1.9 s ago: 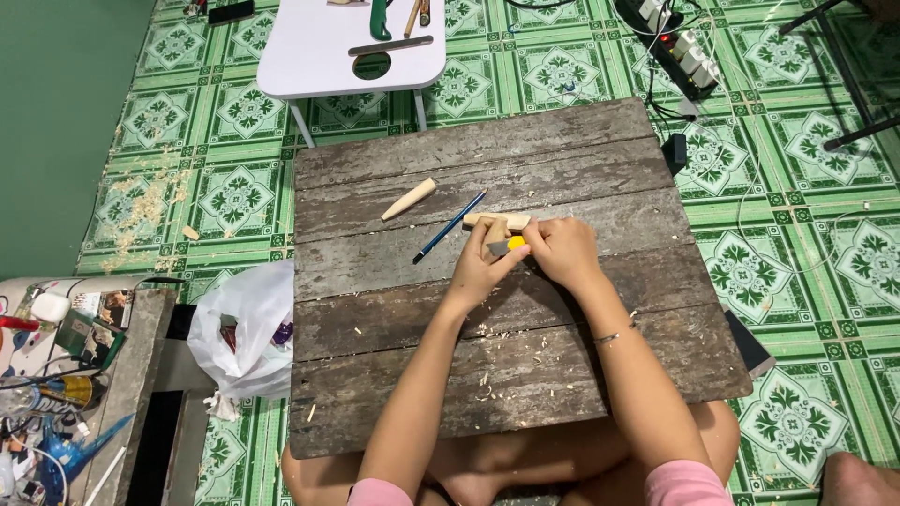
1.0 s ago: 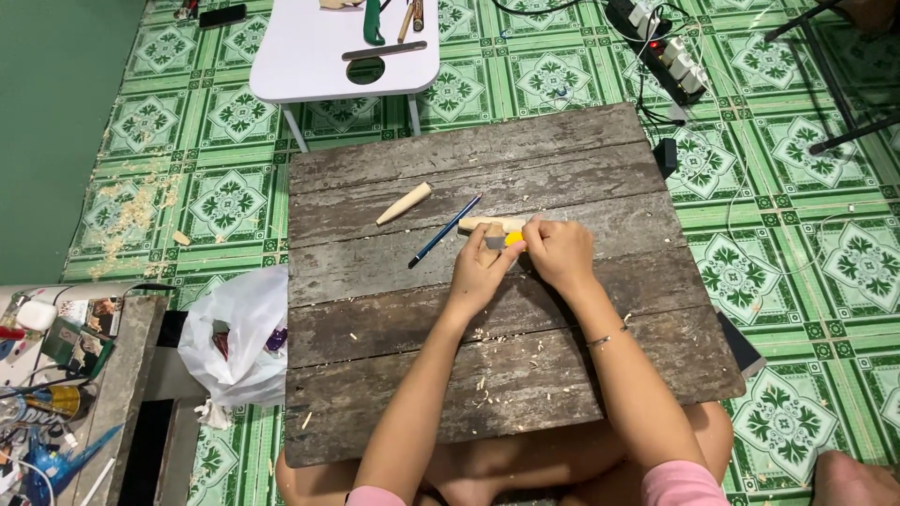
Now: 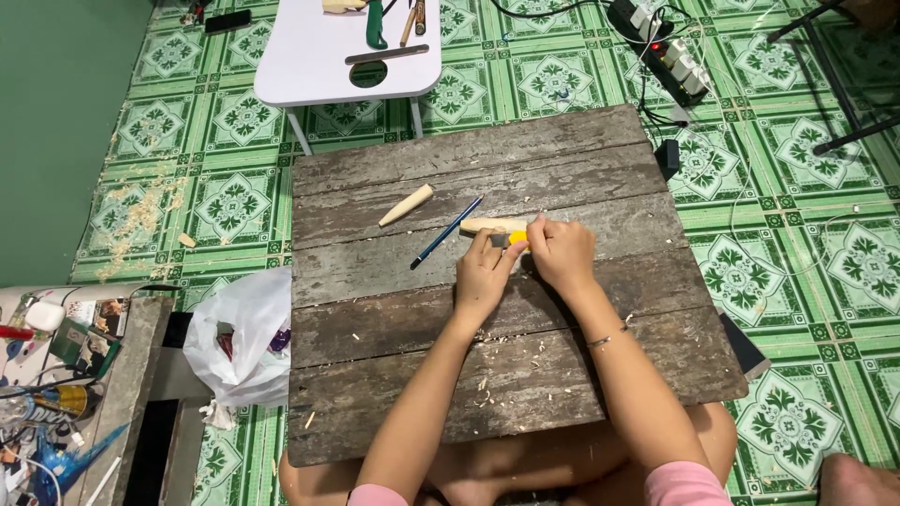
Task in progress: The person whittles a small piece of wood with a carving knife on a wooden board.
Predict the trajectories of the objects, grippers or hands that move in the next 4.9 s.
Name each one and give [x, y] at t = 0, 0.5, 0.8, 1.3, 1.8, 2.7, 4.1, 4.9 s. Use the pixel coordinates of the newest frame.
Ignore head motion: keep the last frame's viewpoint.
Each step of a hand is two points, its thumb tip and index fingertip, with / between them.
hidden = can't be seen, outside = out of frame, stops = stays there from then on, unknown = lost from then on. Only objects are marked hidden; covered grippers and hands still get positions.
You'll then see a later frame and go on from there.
left hand: [523, 245]/[503, 248] [522, 244]/[498, 217] [531, 253]/[512, 215] [532, 255]/[511, 206] [533, 255]/[516, 213] [527, 249]/[505, 209] [523, 252]/[507, 213] [530, 252]/[514, 216]

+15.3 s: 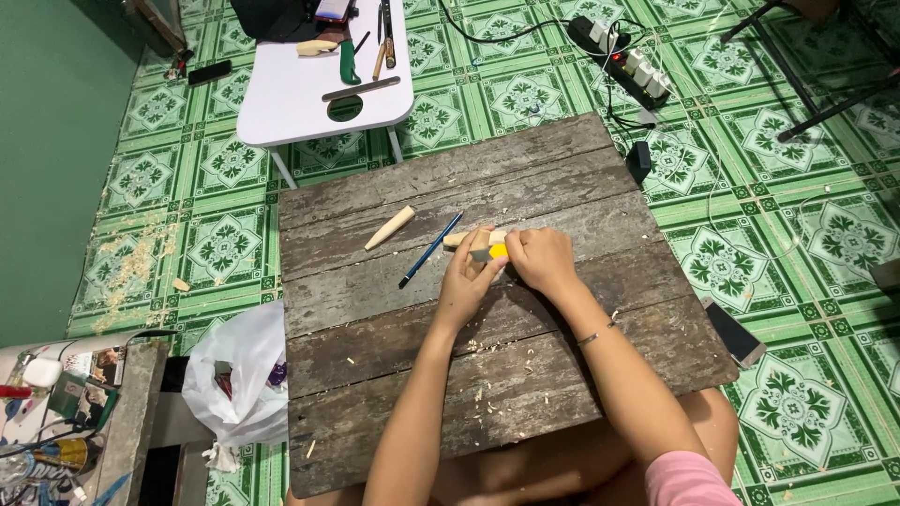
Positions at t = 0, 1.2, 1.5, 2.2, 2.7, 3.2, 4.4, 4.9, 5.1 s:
left hand: [508, 261]/[489, 225] [511, 257]/[491, 233] [506, 259]/[477, 236] [502, 249]/[481, 242] [500, 253]/[484, 234] [499, 257]/[483, 248] [499, 256]/[482, 261] [502, 259]/[485, 251] [511, 262]/[493, 251]

